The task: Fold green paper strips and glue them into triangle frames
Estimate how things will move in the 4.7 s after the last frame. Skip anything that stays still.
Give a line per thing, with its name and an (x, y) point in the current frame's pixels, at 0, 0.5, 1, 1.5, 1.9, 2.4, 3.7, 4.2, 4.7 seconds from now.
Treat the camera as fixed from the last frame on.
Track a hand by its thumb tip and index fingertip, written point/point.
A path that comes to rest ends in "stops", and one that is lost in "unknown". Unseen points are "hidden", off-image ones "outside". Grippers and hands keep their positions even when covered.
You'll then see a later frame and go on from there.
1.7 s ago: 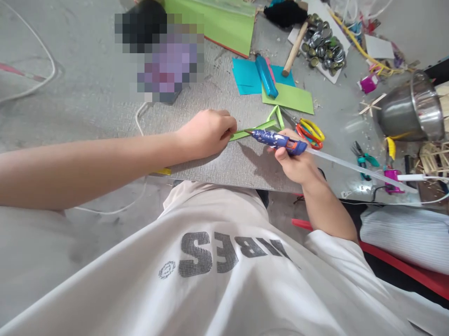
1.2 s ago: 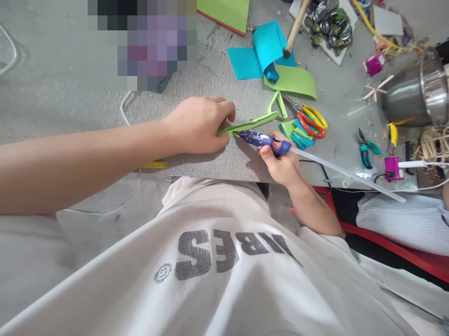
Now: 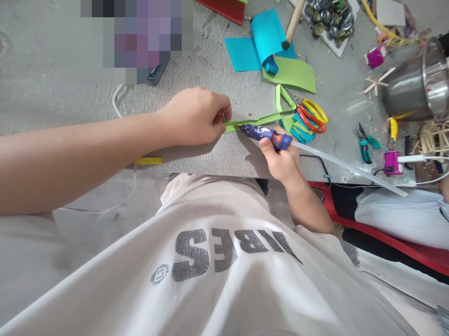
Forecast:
blue hot glue gun: (267, 136) (272, 136) (276, 136) (280, 136) (283, 137) (315, 131) (340, 121) stops
folded green paper strip: (255, 121) (254, 122) (254, 121) (251, 123) (252, 122) (250, 123) (248, 131) (238, 133) (246, 139)
left hand: (216, 124)/(224, 122) (217, 124)/(225, 122) (218, 124)/(227, 122) (216, 124)/(226, 123) (215, 122)/(225, 120) (218, 125)/(229, 124) (223, 128)/(214, 141) (221, 129)/(227, 131) (223, 137)/(228, 141)
right hand: (258, 136)/(267, 150) (264, 135)/(275, 151) (268, 135)/(276, 151) (269, 134)/(277, 150) (273, 138)/(277, 152) (314, 138)/(288, 144) (248, 140)/(244, 130) (241, 143)/(236, 137) (256, 151)/(253, 151)

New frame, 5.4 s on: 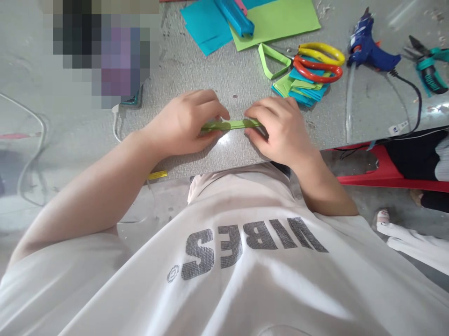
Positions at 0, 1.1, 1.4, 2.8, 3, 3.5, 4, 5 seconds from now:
blue hot glue gun: (368, 48) (368, 48) (368, 48) (368, 48) (368, 48) (368, 48) (368, 48) (390, 35)
folded green paper strip: (234, 124) (237, 123) (238, 121) (243, 121) (241, 123) (240, 127) (238, 135) (243, 130)
left hand: (220, 128)/(227, 121) (224, 131)/(216, 129) (228, 128)/(236, 125) (197, 122)/(209, 123) (195, 113)/(208, 118) (213, 137)/(217, 138) (233, 143)/(227, 145) (236, 144)/(245, 139)
right hand: (248, 128)/(239, 120) (258, 128)/(247, 128) (245, 130)/(234, 128) (310, 107)/(306, 101) (379, 71)/(376, 73) (266, 123)/(259, 120) (300, 84)/(298, 71) (383, 54)/(387, 63)

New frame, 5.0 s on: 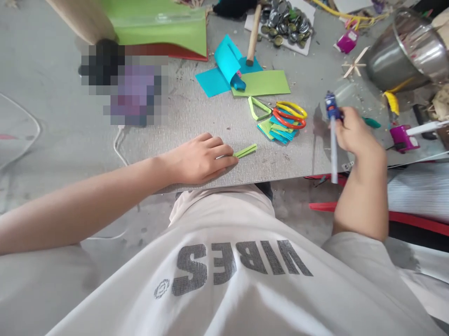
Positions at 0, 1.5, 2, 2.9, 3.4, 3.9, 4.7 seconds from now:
blue hot glue gun: (332, 107) (260, 174) (261, 172) (273, 166) (287, 161) (343, 111) (323, 124)
right hand: (328, 118)/(334, 123) (252, 184)/(263, 174) (252, 178)/(267, 175) (264, 177)/(284, 170) (280, 172)/(287, 163) (324, 115)/(335, 121) (229, 187)/(230, 154)

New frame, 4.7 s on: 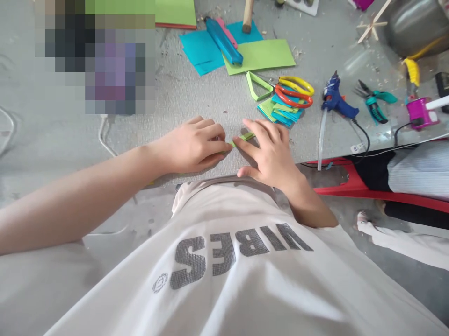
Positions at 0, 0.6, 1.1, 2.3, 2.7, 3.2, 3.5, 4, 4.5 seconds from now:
blue hot glue gun: (335, 99) (335, 99) (335, 99) (335, 99) (335, 99) (334, 96) (335, 95) (377, 85) hidden
folded green paper strip: (232, 144) (231, 143) (234, 143) (232, 145) (217, 147) (219, 143) (220, 142) (213, 131) (215, 132)
left hand: (221, 153)/(228, 151) (220, 152)/(228, 152) (222, 153)/(229, 150) (221, 152)/(228, 152) (214, 134)/(223, 138) (214, 142)/(221, 150) (218, 156)/(223, 146) (206, 138)/(212, 136) (212, 144)/(221, 142)
right hand: (229, 177)/(228, 140) (252, 146)/(251, 135) (232, 175)/(234, 149) (267, 146)/(272, 129) (283, 145)/(278, 152) (327, 114)/(335, 92) (327, 119)/(333, 100) (357, 124)/(352, 102) unknown

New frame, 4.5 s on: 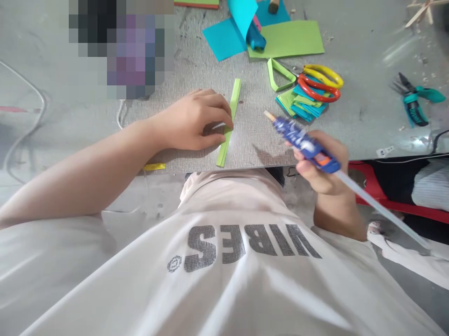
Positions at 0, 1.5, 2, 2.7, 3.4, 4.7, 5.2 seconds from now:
blue hot glue gun: hidden (249, 157) (252, 156) (252, 159) (246, 170) (301, 155) (412, 66)
left hand: (225, 135)/(235, 134) (224, 125)/(230, 128) (225, 125)/(230, 127) (229, 126)/(230, 126) (224, 129)/(230, 126) (231, 127)/(230, 126) (224, 131)/(231, 128)

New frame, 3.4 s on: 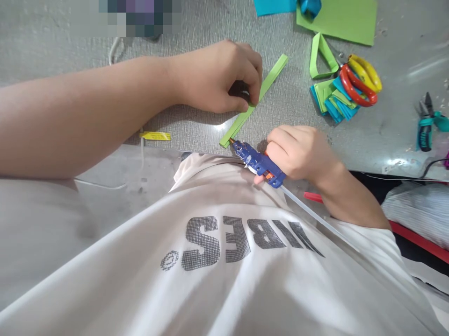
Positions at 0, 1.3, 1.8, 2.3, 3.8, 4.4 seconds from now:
blue hot glue gun: (258, 162) (324, 158) (443, 89) (402, 97) (408, 99) (408, 99)
folded green paper strip: (254, 101) (253, 102) (252, 101) (252, 103) (252, 105) (244, 80)
left hand: (246, 110)/(250, 108) (258, 109)/(250, 108) (246, 112)/(251, 111) (238, 120)/(248, 112) (238, 101)/(248, 114) (237, 86)/(245, 95)
right hand: (250, 168)/(271, 159) (326, 156)/(314, 147) (414, 119)/(437, 116) (414, 86)/(427, 102) (282, 184)/(283, 175) (223, 176)/(221, 171)

